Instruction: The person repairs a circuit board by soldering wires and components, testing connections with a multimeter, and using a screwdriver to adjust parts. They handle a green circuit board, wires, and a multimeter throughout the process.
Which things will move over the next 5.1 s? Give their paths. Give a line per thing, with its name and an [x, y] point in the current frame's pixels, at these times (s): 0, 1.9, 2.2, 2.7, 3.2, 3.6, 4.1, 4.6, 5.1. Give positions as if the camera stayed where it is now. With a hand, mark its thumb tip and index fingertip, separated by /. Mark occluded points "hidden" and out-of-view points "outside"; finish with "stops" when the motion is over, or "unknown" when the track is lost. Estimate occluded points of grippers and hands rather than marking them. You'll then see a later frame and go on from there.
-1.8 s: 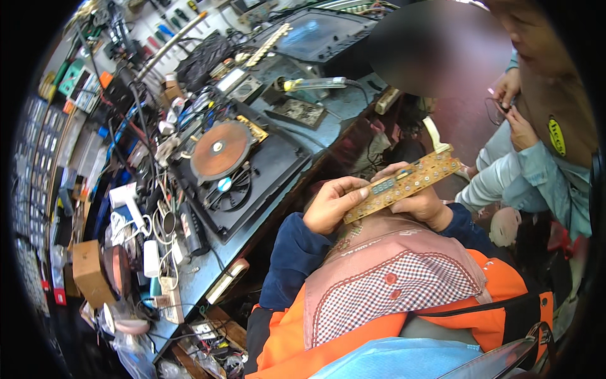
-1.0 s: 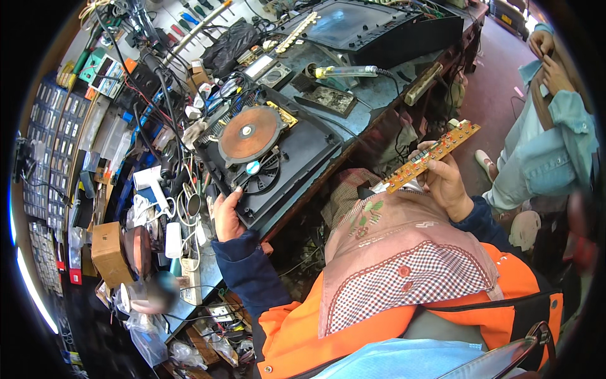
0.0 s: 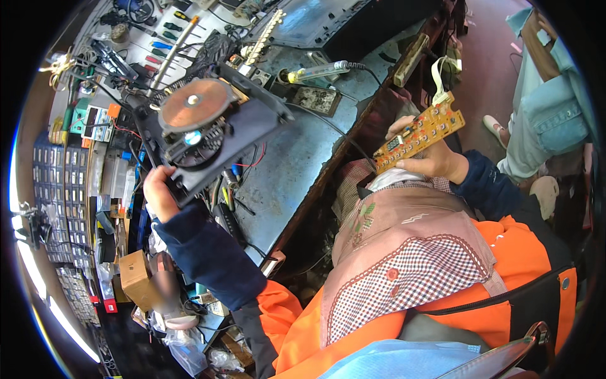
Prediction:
long green and tan circuit board with ribbon cable: [419, 136] [262, 188] [277, 183] [285, 178] [266, 155] [270, 153] [256, 160] [248, 159] [248, 165]
black induction cooker base with copper coil: [210, 128] [207, 79] stops
left hand: [167, 168]/[171, 173] [180, 103]/[173, 99] [229, 239]/[213, 219] [267, 239]/[256, 220] [183, 239]/[174, 223] [260, 169]/[252, 161] [256, 169]/[232, 164] [251, 169]/[230, 164] [234, 155]/[201, 164]
right hand: [401, 166]/[394, 131] [294, 215]/[266, 166] [296, 196]/[295, 177] [311, 194]/[309, 176] [289, 159]/[280, 161] [289, 152]/[274, 159] [304, 154]/[289, 161] [307, 171]/[292, 167] [308, 179]/[294, 171]

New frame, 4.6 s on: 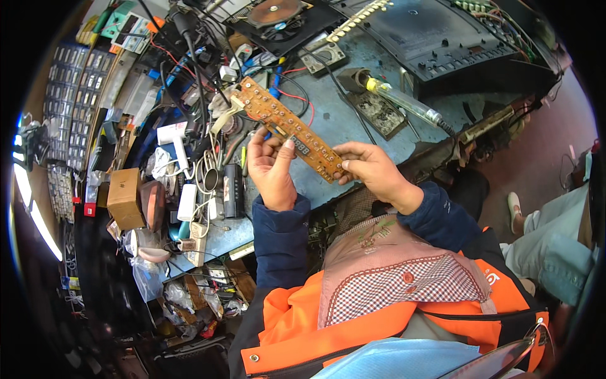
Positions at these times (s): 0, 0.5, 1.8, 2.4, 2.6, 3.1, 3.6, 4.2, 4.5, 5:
long green and tan circuit board with ribbon cable: [289, 129] [287, 135] [314, 197] [339, 190] stops
soldering iron with clear handle and yellow collar: [402, 100] [402, 100] [449, 128] [437, 133] [463, 154] [412, 157] [415, 160] stops
left hand: [289, 142]/[267, 126] [278, 122]/[237, 115] [292, 163]/[297, 154] [335, 155]/[333, 145] stops
right hand: [343, 164]/[328, 153] [341, 173]/[329, 159] [431, 120]/[434, 115] [419, 128]/[419, 119] [451, 145]/[449, 135] [391, 156]/[393, 144] [394, 160]/[396, 148] [392, 164]/[394, 151] stops

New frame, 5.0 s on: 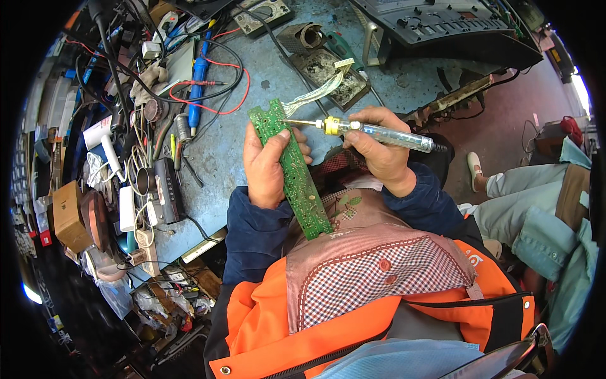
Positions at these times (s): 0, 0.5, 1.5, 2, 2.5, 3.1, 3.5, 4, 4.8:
soldering iron with clear handle and yellow collar: [376, 133] [374, 134] [378, 133] [374, 133] [380, 125] [360, 131] [358, 131] [355, 127] [356, 125]
left hand: [284, 132]/[279, 120] [285, 132]/[279, 120] [284, 132]/[286, 124] [287, 132]/[278, 118] [282, 133]/[275, 119] [275, 135]/[266, 116] [276, 135]/[268, 119] [273, 135]/[264, 123] [274, 136]/[263, 122]
right hand: [347, 134]/[350, 118] [343, 137]/[348, 120] [348, 134]/[350, 120] [343, 136]/[347, 121] [353, 124]/[355, 110] [329, 134]/[332, 119] [326, 134]/[330, 118] stops

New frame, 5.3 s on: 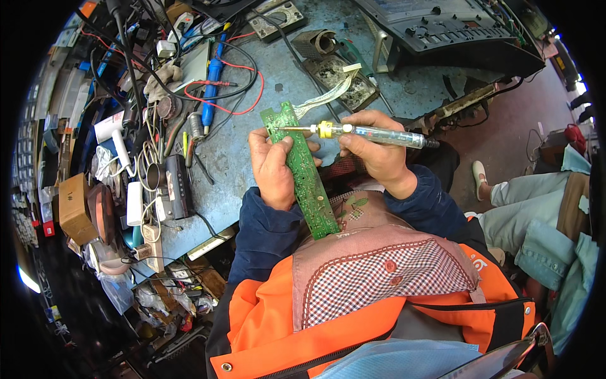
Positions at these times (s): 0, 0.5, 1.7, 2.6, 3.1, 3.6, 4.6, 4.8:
long green and tan circuit board with ribbon cable: [300, 171] [301, 171] [294, 178] [286, 168] [295, 171] [303, 166] [305, 166] [294, 172]
soldering iron with clear handle and yellow collar: [369, 135] [368, 135] [357, 134] [351, 128] [360, 127] [364, 126] [371, 128] [399, 135]
left hand: [286, 138]/[276, 128] [285, 138]/[277, 132] [272, 138]/[271, 123] [267, 135]/[261, 115] [278, 134]/[265, 119] [291, 133]/[280, 118] [296, 136]/[281, 120] [286, 152]/[269, 135]
right hand: [341, 137]/[340, 122] [339, 139]/[340, 124] [327, 143]/[327, 127] [323, 136]/[321, 123] [330, 133]/[329, 120] [338, 131]/[336, 117] [344, 128]/[344, 116] [375, 132]/[378, 117]

